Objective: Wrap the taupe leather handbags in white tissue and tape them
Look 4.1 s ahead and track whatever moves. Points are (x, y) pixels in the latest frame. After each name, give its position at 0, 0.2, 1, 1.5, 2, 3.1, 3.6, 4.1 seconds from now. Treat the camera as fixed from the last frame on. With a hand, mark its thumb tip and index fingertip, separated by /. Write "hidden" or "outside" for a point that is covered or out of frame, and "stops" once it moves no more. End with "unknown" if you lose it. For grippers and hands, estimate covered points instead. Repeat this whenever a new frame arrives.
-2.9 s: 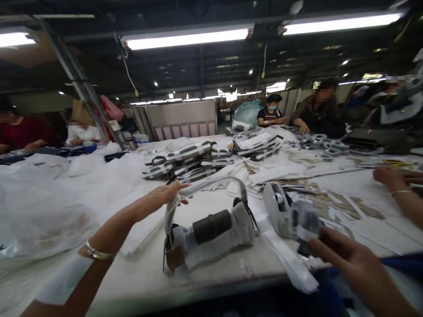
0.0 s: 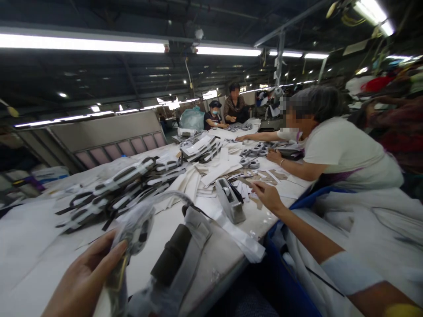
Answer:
taupe leather handbag with tissue-wrapped handle: (171, 257) (167, 269) (151, 294) (146, 295) (144, 301) (155, 285) (152, 284) (164, 271)
coiled tissue-wrapped shoulder strap: (137, 229) (147, 227) (148, 222) (151, 222) (144, 220) (146, 221) (140, 226) (149, 223)
small brown and white cardboard strip: (247, 182) (210, 211) (144, 245) (141, 244) (144, 246) (140, 242) (143, 247) (135, 246)
left hand: (128, 237)/(129, 228) (134, 237)/(141, 224) (139, 248)/(149, 234) (135, 242)/(123, 215) (144, 248)/(145, 227) (134, 258)/(141, 237) (137, 269)/(138, 239) (133, 249)/(131, 235)
right hand: (254, 185)/(250, 186) (220, 212)/(219, 218) (148, 235)/(148, 244) (146, 236)/(145, 239) (150, 246)/(152, 240) (142, 245)/(154, 246) (144, 247)/(148, 240) (206, 209)/(202, 203)

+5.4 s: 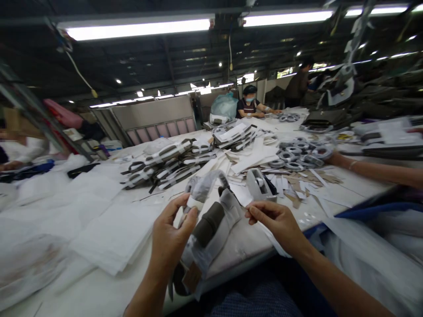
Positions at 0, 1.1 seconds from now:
taupe leather handbag with tissue-wrapped handle: (206, 233) (212, 225)
small brown and white cardboard strip: (194, 203) (205, 210)
piece of clear tape: (242, 209) (207, 210)
left hand: (194, 208)/(190, 197) (203, 216)/(201, 203)
right hand: (250, 209)/(246, 211) (214, 209)/(204, 210)

